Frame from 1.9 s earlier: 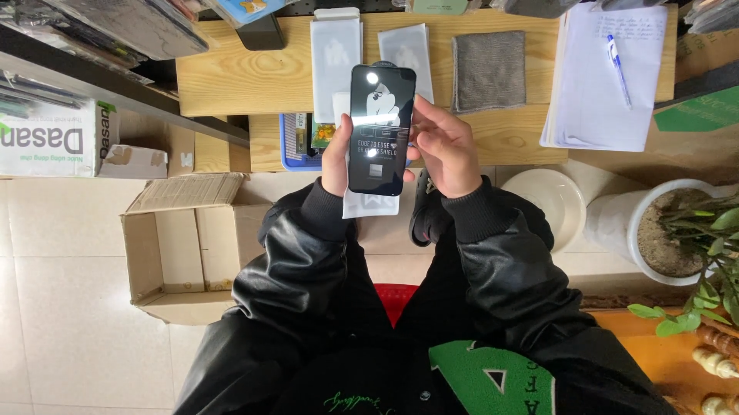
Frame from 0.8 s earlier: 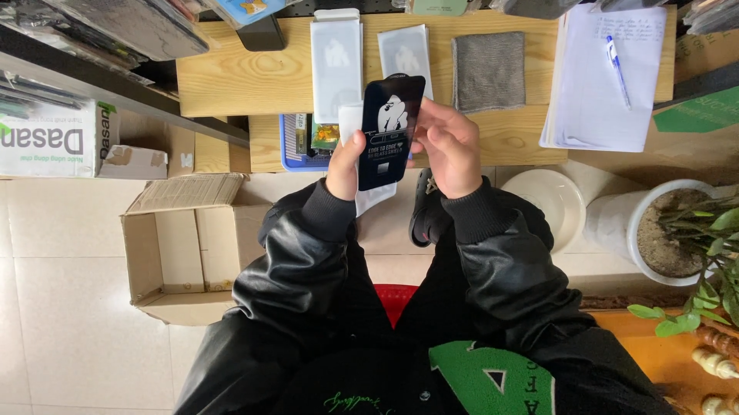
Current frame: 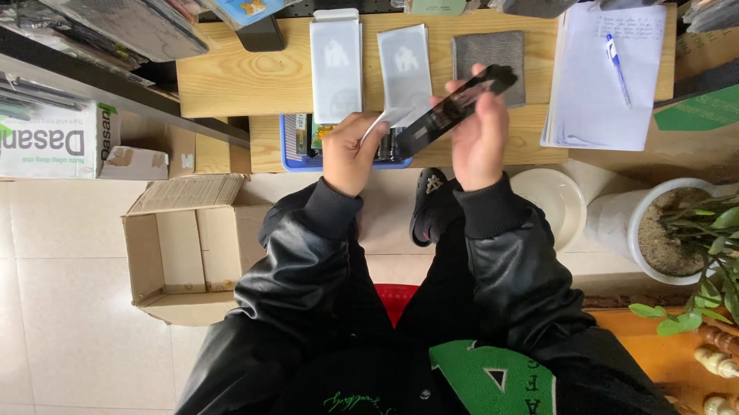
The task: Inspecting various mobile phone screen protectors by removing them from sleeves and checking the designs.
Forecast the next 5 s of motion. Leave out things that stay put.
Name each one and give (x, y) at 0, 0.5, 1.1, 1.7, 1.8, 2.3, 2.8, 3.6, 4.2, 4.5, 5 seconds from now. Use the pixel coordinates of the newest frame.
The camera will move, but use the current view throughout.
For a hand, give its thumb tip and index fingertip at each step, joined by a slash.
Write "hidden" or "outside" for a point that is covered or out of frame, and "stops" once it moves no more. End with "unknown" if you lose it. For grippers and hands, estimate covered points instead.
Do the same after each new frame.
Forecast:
black screen protector with gorilla print: (455, 111) (479, 119) (438, 136) (452, 133) (454, 129) (488, 99) (487, 102) (458, 107) (422, 99) (404, 103) hidden
white translucent sleeve: (387, 120) (387, 124) (392, 136) (392, 135) (393, 131) (391, 129) (393, 122) (396, 136) (397, 151) (397, 153) (398, 157)
left hand: (381, 124)/(389, 116) (385, 128)/(387, 115) (392, 132)/(397, 126) (391, 135)/(396, 126) (390, 133)/(394, 128) (377, 132)/(389, 124) (380, 127)/(383, 128) (389, 135)/(395, 128) (385, 127)/(383, 152) (379, 122)/(397, 132) (377, 121)/(392, 131)
right hand: (485, 95)/(474, 71) (533, 96)/(496, 58) (470, 111)/(453, 75) (490, 105)/(468, 72) (496, 103)/(473, 68) (550, 85)/(524, 73) (547, 85)/(521, 73) (490, 95)/(524, 65) (430, 113)/(447, 77) (409, 128)/(418, 94) (405, 135)/(409, 119)

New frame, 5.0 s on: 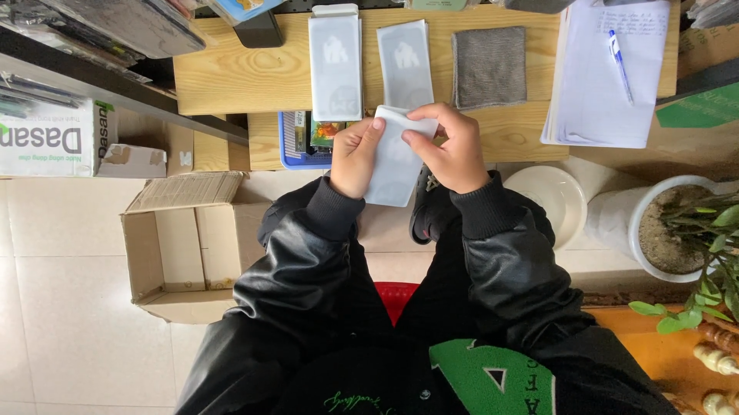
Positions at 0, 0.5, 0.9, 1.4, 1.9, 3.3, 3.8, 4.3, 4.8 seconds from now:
white translucent sleeve: (398, 156) (391, 142) (382, 128) (407, 137) (418, 146) (326, 69) (341, 67) stops
white translucent sleeve: (404, 67) (404, 67) (404, 67) (404, 67) (404, 67) (404, 67) (402, 75) (411, 77) (373, 100)
left hand: (377, 119)/(392, 129) (371, 106)/(373, 115) (319, 96)/(343, 92) (376, 117)/(378, 140) (395, 129)/(388, 146) (346, 78)/(317, 62) (373, 93)/(315, 59) (370, 98)/(321, 51) (324, 69)/(354, 57)
right hand: (406, 132)/(410, 117) (379, 166)/(384, 155) (369, 162)/(380, 167) (392, 127)/(395, 145) (448, 99)/(443, 124) (420, 108)/(428, 98) (408, 105)/(430, 96) (419, 104)/(437, 104) (399, 128)/(409, 138)

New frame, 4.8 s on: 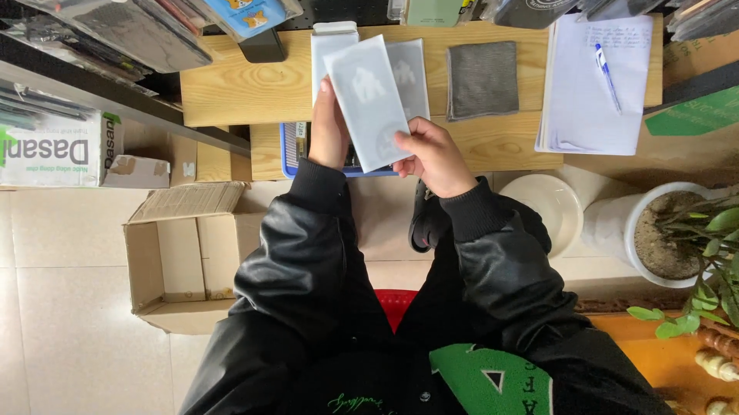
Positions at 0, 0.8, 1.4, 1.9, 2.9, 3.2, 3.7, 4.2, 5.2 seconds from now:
black screen protector with gorilla print: hidden (381, 73) (368, 57) (442, 121) (507, 99) (452, 129) (409, 158) (393, 146) (366, 128)
white translucent sleeve: (368, 104) (387, 126) (374, 125) (430, 186) (440, 200) (426, 201) (385, 199) (369, 186) (351, 180)
left hand: (325, 82)/(353, 70) (349, 96)/(415, 114) (329, 87)/(409, 105) (400, 144)/(443, 153) (425, 176)/(471, 186) (407, 141)/(463, 158) (381, 123)/(440, 127) (369, 112)/(405, 107) (334, 99)/(383, 95)
right hand: (396, 136)/(406, 146) (373, 165)/(375, 168) (397, 145)/(394, 144) (485, 123)/(423, 89) (575, 76)/(544, 43) (512, 84)/(471, 57) (447, 103)/(418, 84) (409, 154)/(390, 107) (373, 188)/(353, 149)

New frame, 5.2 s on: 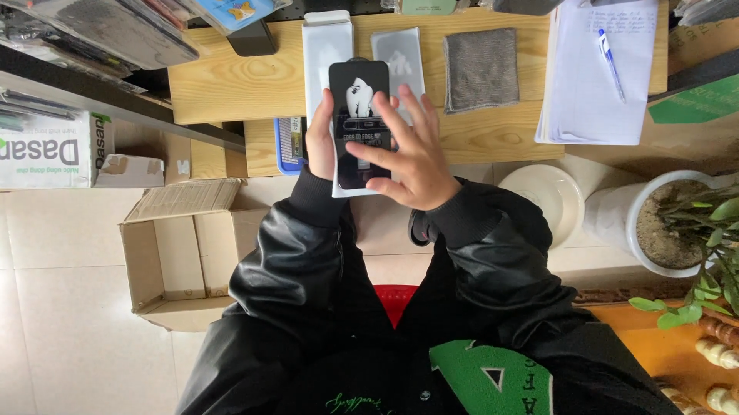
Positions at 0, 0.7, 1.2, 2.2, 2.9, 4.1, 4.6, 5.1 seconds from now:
black screen protector with gorilla print: (360, 123) (375, 134) (370, 128) (395, 155) (378, 128) (332, 101) (337, 102) (329, 101)
white translucent sleeve: (342, 184) (345, 189) (338, 187) (355, 198) (355, 191) (335, 147) (337, 144) (333, 149)
left hand: (326, 93)/(378, 88) (348, 95)/(399, 94) (342, 95)/(394, 88) (383, 118)/(422, 120) (344, 98)/(397, 95) (284, 83)/(331, 63) (294, 85)/(298, 59) (285, 85)/(296, 60)
right hand: (369, 186)/(348, 145) (381, 183)/(368, 126) (361, 209)/(335, 169) (403, 149)/(397, 91) (409, 133)/(410, 78) (369, 197)/(351, 155) (371, 196)/(353, 152) (393, 165)/(374, 136)

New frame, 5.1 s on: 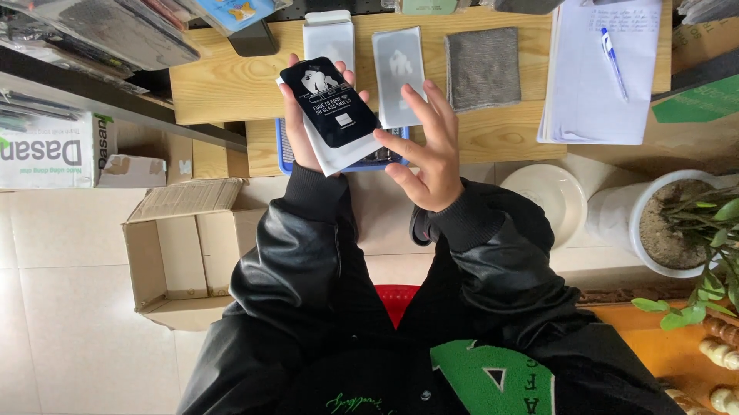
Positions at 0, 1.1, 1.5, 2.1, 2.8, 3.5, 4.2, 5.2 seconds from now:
black screen protector with gorilla print: (329, 101) (358, 112) (398, 144) (405, 148) (435, 146) (432, 142) (427, 139) (447, 127)
white translucent sleeve: (333, 150) (343, 136) (379, 148) (388, 144) (366, 123) (370, 121) (371, 121) (384, 119)
left hand: (285, 85)/(295, 60) (324, 87)/(324, 53) (383, 124)/(398, 82) (415, 154)/(400, 80) (379, 108)/(362, 66) (387, 110)/(371, 69) (386, 107)/(370, 72) (376, 104)/(387, 110)
right hand: (393, 165)/(374, 136) (378, 195)/(358, 164) (408, 149)/(382, 125) (412, 124)/(421, 74) (478, 108)/(429, 74) (468, 100)/(426, 74) (462, 99)/(423, 74) (494, 84)/(464, 56)

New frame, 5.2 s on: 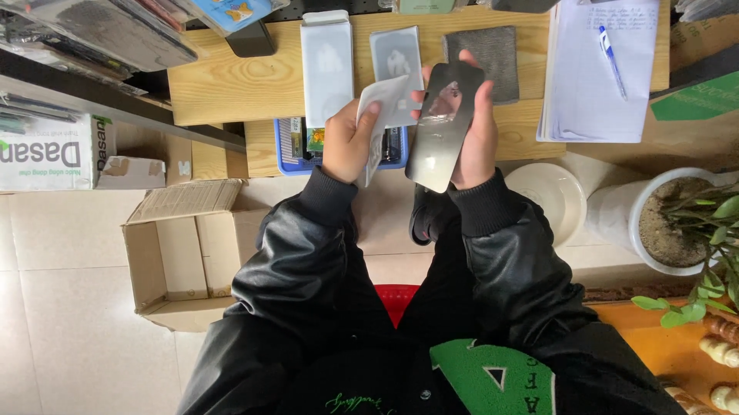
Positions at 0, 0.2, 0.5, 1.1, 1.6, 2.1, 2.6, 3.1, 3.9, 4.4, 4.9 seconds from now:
black screen protector with gorilla print: (445, 127) (450, 127) (442, 134) (443, 138) (445, 132) (465, 112) (459, 101) (459, 104) (399, 111) hidden hidden
white translucent sleeve: (381, 119) (387, 110) (382, 113) (391, 120) (391, 140) (386, 136) (391, 129) (392, 135) (387, 156) (385, 165) (390, 160)
left hand: (373, 104)/(384, 110) (383, 111)/(389, 108) (382, 113)/(388, 102) (387, 120)/(393, 112) (390, 133)/(396, 111) (388, 117)/(393, 114) (398, 127)/(399, 122) (402, 130)/(401, 126) (390, 123)/(389, 120) (397, 115)/(394, 110) (410, 138)/(405, 126)
right hand: (490, 83)/(461, 55) (494, 92)/(473, 54) (476, 109)/(461, 63) (467, 106)/(465, 55) (478, 91)/(472, 53) (527, 80)/(509, 52) (527, 79)/(520, 61) (510, 79)/(513, 63) (396, 132)/(400, 88) (397, 140)/(397, 116) (405, 128)/(404, 113)

